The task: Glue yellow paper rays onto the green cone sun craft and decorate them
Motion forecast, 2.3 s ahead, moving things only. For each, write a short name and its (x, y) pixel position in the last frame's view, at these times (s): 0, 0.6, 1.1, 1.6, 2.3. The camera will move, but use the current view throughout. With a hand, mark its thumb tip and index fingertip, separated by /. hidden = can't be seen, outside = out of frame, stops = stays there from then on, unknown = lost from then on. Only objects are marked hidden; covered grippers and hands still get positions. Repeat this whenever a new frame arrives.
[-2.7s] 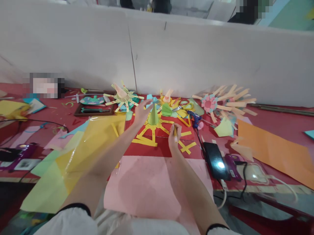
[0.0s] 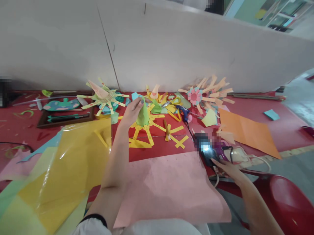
green cone sun craft with yellow rays: (143, 119) (145, 119) (146, 115) (144, 114) (138, 112)
yellow pen: (167, 130) (167, 130) (167, 130) (162, 129) (181, 99)
left hand: (144, 100)/(150, 102) (144, 102)/(145, 104) (144, 100)/(148, 99) (141, 100)/(146, 98) (133, 96)/(139, 94)
right hand: (210, 159)/(214, 165) (208, 159)/(214, 167) (202, 136)/(202, 140) (162, 128)/(161, 121) (190, 101)/(189, 90)

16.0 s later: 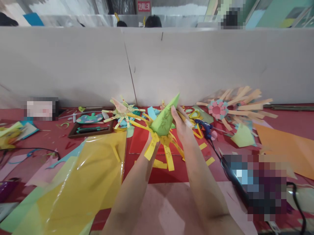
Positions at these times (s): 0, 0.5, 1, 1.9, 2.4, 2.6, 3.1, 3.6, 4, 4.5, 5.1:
green cone sun craft with yellow rays: hidden (167, 125) (171, 120) (167, 132) (170, 124) (168, 128) (171, 132) stops
yellow pen: hidden (192, 118) (193, 118) (176, 128) (185, 122) (177, 124) (187, 131) (173, 155) (172, 157) (172, 160) (169, 165)
clear plastic pack of colored paper: (91, 173) (91, 173) (91, 173) (91, 173) (91, 173) (91, 173) (91, 173) (91, 173) (88, 177) (86, 183) (117, 172)
yellow paper sheet: (93, 174) (93, 174) (93, 174) (93, 174) (93, 174) (93, 174) (93, 174) (93, 174) (90, 178) (86, 184) (117, 173)

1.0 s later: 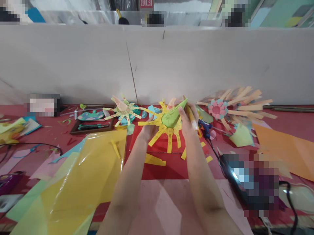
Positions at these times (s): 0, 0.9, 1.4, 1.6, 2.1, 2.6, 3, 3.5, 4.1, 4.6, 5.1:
green cone sun craft with yellow rays: (171, 119) (166, 130) (169, 122) (167, 126) (170, 130) stops
yellow pen: (191, 117) (176, 126) (184, 121) (176, 123) (186, 130) (172, 153) (171, 155) (171, 157) (167, 163) (164, 166) (162, 164)
clear plastic pack of colored paper: (93, 170) (93, 170) (93, 170) (93, 170) (93, 170) (93, 170) (90, 172) (87, 178) (117, 168) (126, 169) (138, 170)
yellow paper sheet: (95, 171) (95, 171) (95, 171) (95, 171) (95, 171) (95, 171) (91, 174) (87, 179) (118, 169) (126, 171) (138, 173)
right hand: (179, 107)/(182, 104) (163, 123)/(163, 119) (170, 114)/(172, 109) (166, 118)/(167, 114) (181, 121)/(179, 119) (173, 147)/(170, 142) (169, 152)/(168, 146) (170, 151)/(168, 147) (164, 155)/(162, 152) (158, 160)/(157, 156) (161, 158)/(158, 157)

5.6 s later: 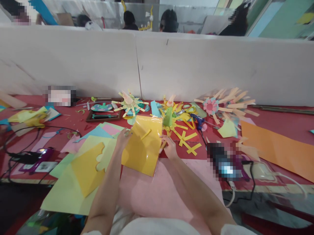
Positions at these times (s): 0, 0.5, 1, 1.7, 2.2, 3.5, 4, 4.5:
yellow pen: (162, 146) (165, 143) (172, 140) (175, 149) (177, 151) (220, 143) (219, 151) (229, 151)
clear plastic pack of colored paper: (143, 147) (143, 149) (139, 160) (146, 167) (147, 168) hidden (102, 147) (100, 144)
yellow paper sheet: (142, 150) (142, 152) (139, 161) (147, 167) (150, 168) (188, 132) (189, 144) (194, 143)
yellow paper strip: (146, 134) (146, 141) (142, 150) (152, 162) (153, 164) (149, 179) stops
left hand: (131, 133)/(128, 128) (134, 134)/(133, 130) (133, 137)/(133, 134) (146, 142)/(147, 140) (147, 144)/(148, 140) unknown
right hand: (163, 141)/(160, 141) (165, 139)/(163, 139) (171, 134)/(171, 133) (168, 143)/(173, 144) (172, 143)/(174, 147) (213, 133)/(214, 134) (214, 142)/(215, 143) (222, 142)/(224, 143)

